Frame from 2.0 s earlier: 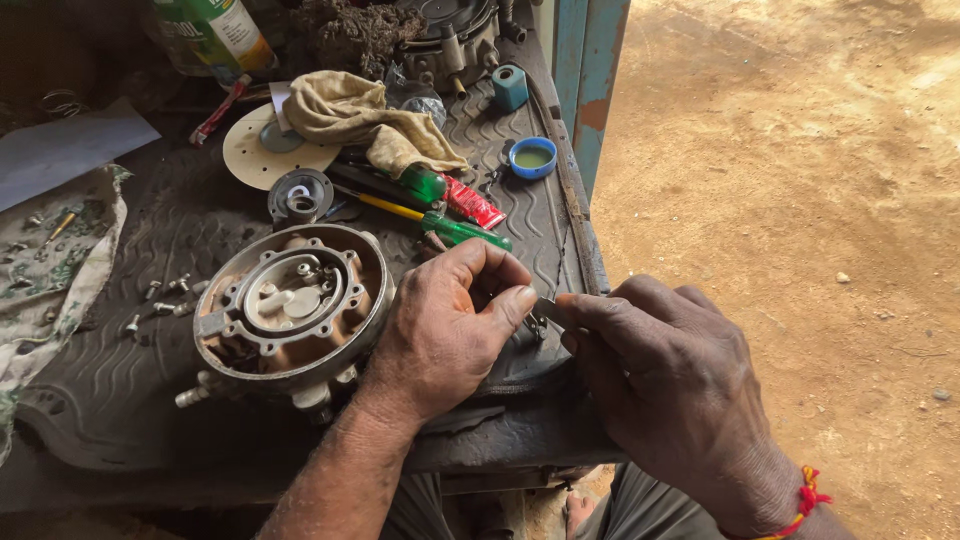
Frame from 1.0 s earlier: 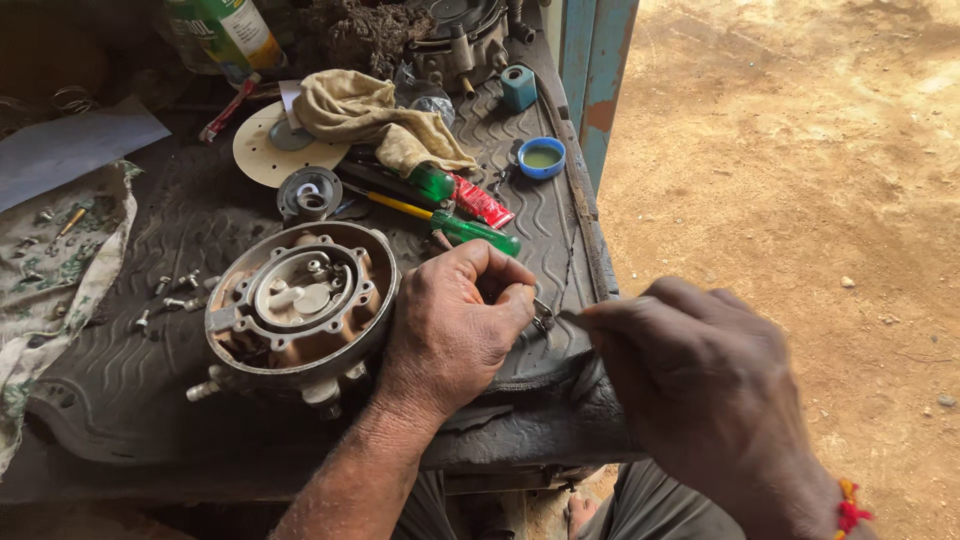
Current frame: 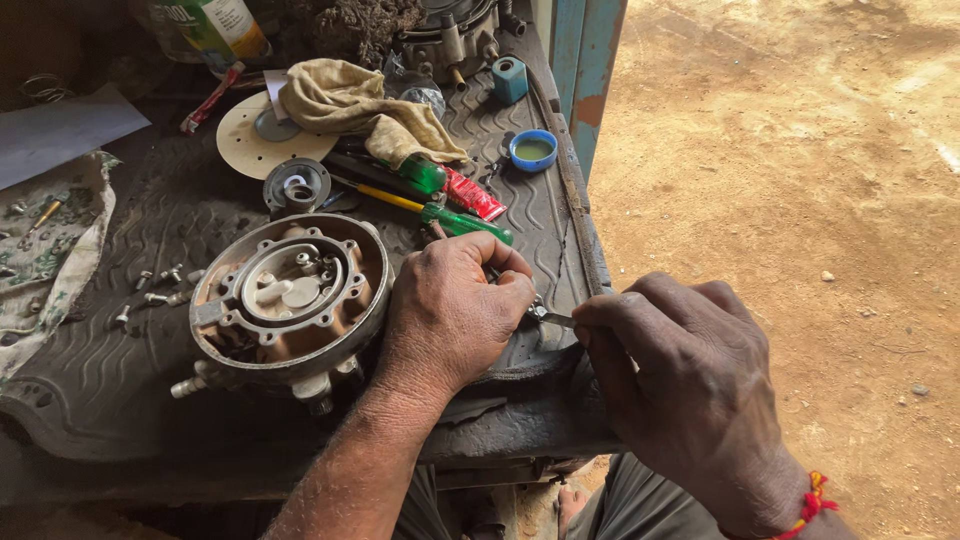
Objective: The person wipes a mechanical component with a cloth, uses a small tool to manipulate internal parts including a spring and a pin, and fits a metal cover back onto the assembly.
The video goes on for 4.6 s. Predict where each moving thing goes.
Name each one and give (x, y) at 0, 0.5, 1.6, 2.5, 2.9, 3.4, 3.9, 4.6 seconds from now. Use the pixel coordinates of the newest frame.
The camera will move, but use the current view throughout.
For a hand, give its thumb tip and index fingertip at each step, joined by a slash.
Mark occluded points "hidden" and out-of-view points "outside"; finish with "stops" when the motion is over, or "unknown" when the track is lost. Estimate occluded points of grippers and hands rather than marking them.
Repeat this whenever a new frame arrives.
flat steel scraper blade: (558, 320) (594, 292) (561, 311) (554, 324) (546, 314) (548, 315) (546, 307) (554, 321)
right hand: (582, 331)/(586, 324) (596, 302)/(605, 310) (578, 320)/(582, 319) (572, 341)/(576, 342) (566, 327)/(568, 324) (559, 325)/(569, 334) (558, 317)/(564, 319) (566, 328)/(569, 328)

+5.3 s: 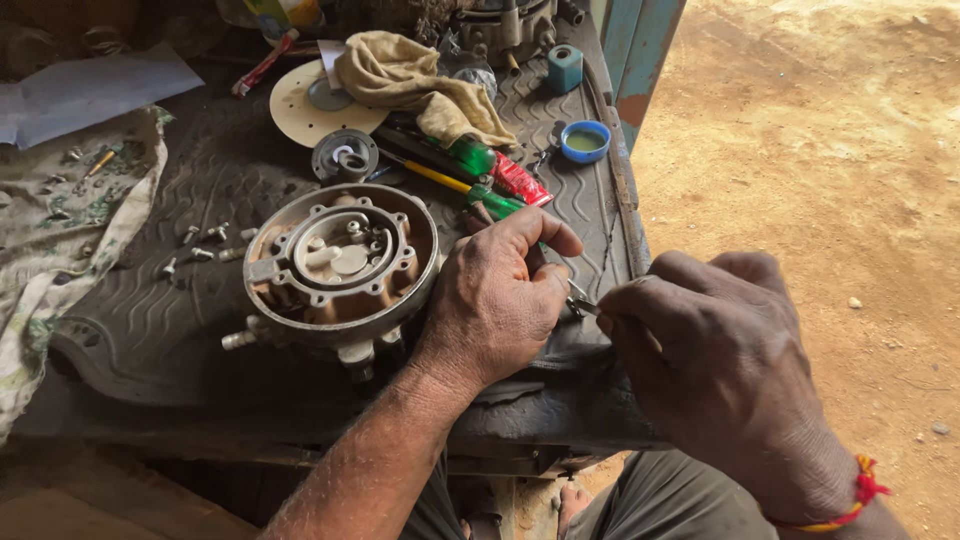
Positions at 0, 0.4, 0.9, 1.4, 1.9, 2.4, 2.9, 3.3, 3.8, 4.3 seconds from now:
small forked metal lever: (578, 300) (571, 298) (573, 299) (568, 295) (580, 278) (595, 283) (590, 288) stops
flat steel scraper blade: (590, 309) (601, 292) (598, 274) (576, 253) (664, 235) (649, 234) (613, 269) (600, 262) (581, 264) (578, 247)
left hand: (558, 267)/(565, 253) (554, 267)/(563, 251) (548, 264)/(559, 249) (545, 254)/(545, 229) (606, 301)/(578, 241) (580, 301)/(584, 198) (568, 301)/(583, 200) (574, 302)/(575, 191) (570, 300)/(553, 179) (571, 302)/(552, 180)
right hand: (607, 315)/(610, 320) (605, 306)/(609, 311) (596, 297)/(599, 299) (587, 287)/(597, 290) (659, 285)/(667, 275) (654, 287)/(644, 269) (649, 317)/(632, 297) (631, 313)/(615, 289) (618, 311)/(609, 293) (614, 285)/(608, 286)

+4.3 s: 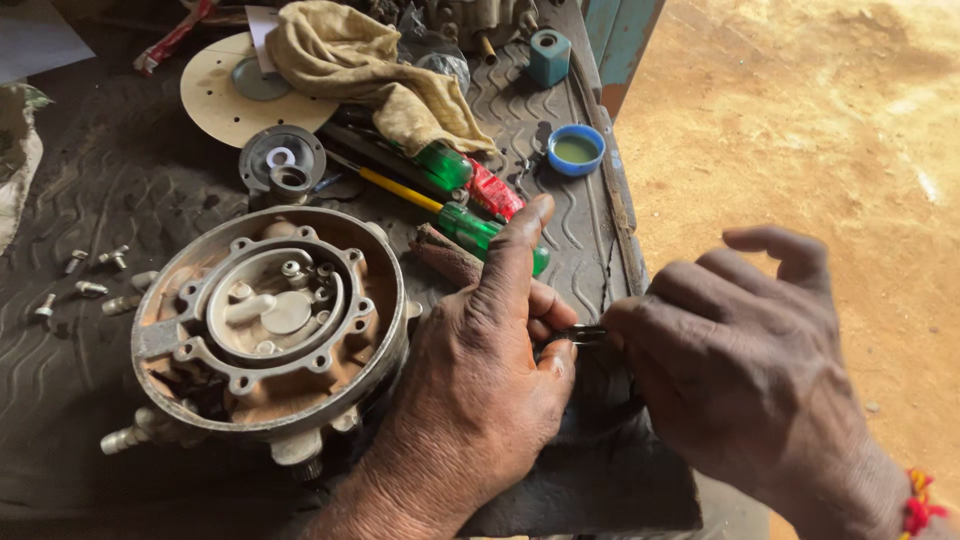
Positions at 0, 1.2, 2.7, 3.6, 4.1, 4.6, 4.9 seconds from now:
small forked metal lever: (585, 334) (573, 327) hidden outside (193, 92) (367, 68) outside
flat steel scraper blade: (600, 332) hidden (503, 179) (510, 241) stops
left hand: (567, 354)/(544, 203) (560, 347)/(542, 205) (230, 503)/(161, 488) outside (112, 112)/outside outside outside
right hand: (618, 333)/(611, 335) (603, 347)/(587, 316) (526, 163)/(531, 132) unknown

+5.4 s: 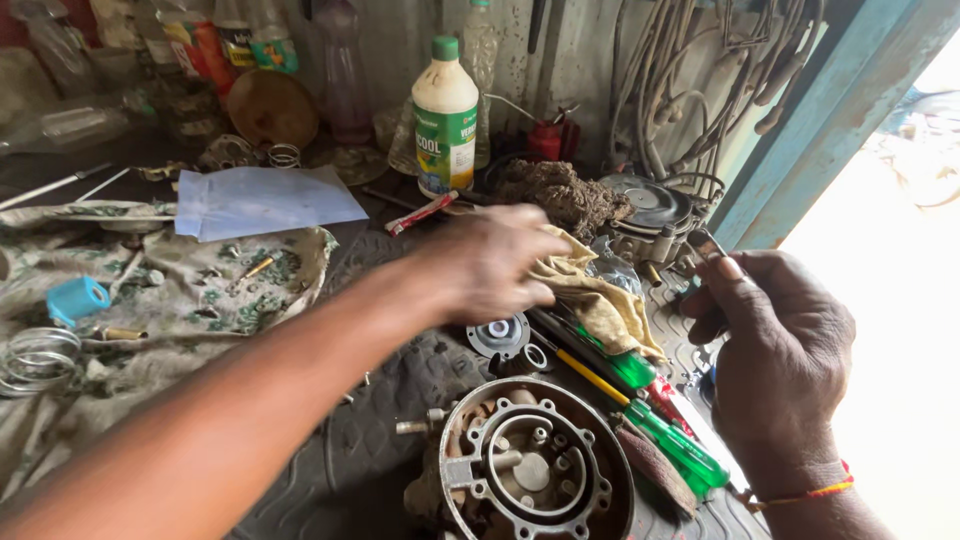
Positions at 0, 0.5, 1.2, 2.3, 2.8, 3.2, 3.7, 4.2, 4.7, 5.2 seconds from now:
small forked metal lever: (708, 249) (603, 247) (553, 247) hidden hidden hidden hidden hidden (575, 245) hidden
beige wiping cloth: (585, 285) (591, 208) (525, 210) (570, 259) (556, 245) (576, 279) (563, 268) (527, 266) (436, 193) (406, 292)
left hand: (545, 293)/(559, 247) (560, 190)/(557, 176) (505, 206)/(516, 222) (539, 293)/(557, 281) (550, 274)/(555, 271) (565, 306)/(578, 271) (554, 279)/(554, 246) (537, 277)/(532, 252) (455, 181)/(455, 177) (384, 285)/(401, 233)
right hand: (722, 264)/(700, 274) (617, 252)/(595, 269) (582, 256)/(562, 268) (570, 291)/(552, 291) (588, 264)/(572, 249) (590, 257)/(569, 255) (596, 258)/(564, 249) (554, 299)/(551, 237) (600, 256)/(588, 232) (547, 294)/(542, 287)

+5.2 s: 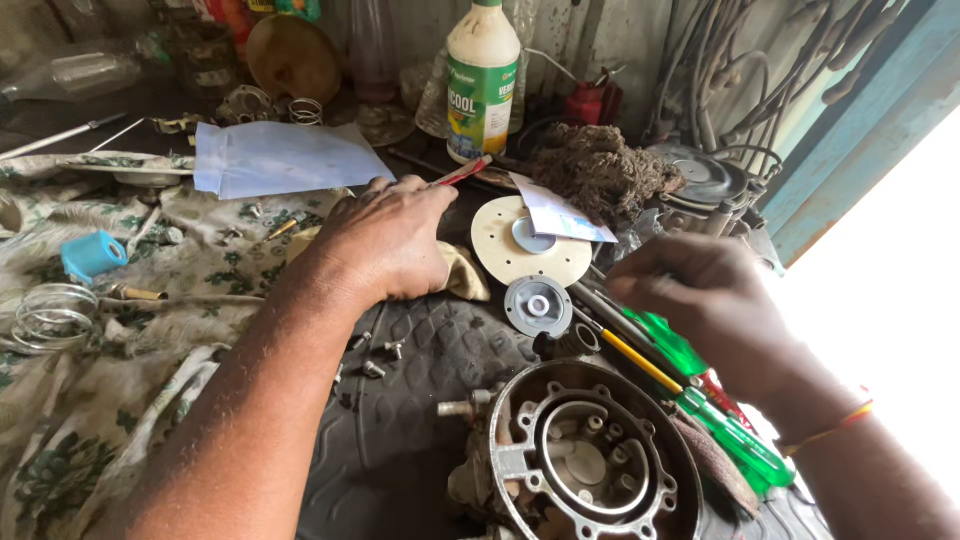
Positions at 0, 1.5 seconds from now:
beige wiping cloth: (450, 270) (347, 278)
left hand: (422, 260)/(440, 204) (541, 218)/(528, 186)
right hand: (616, 280)/(603, 271) (687, 281)/(658, 255)

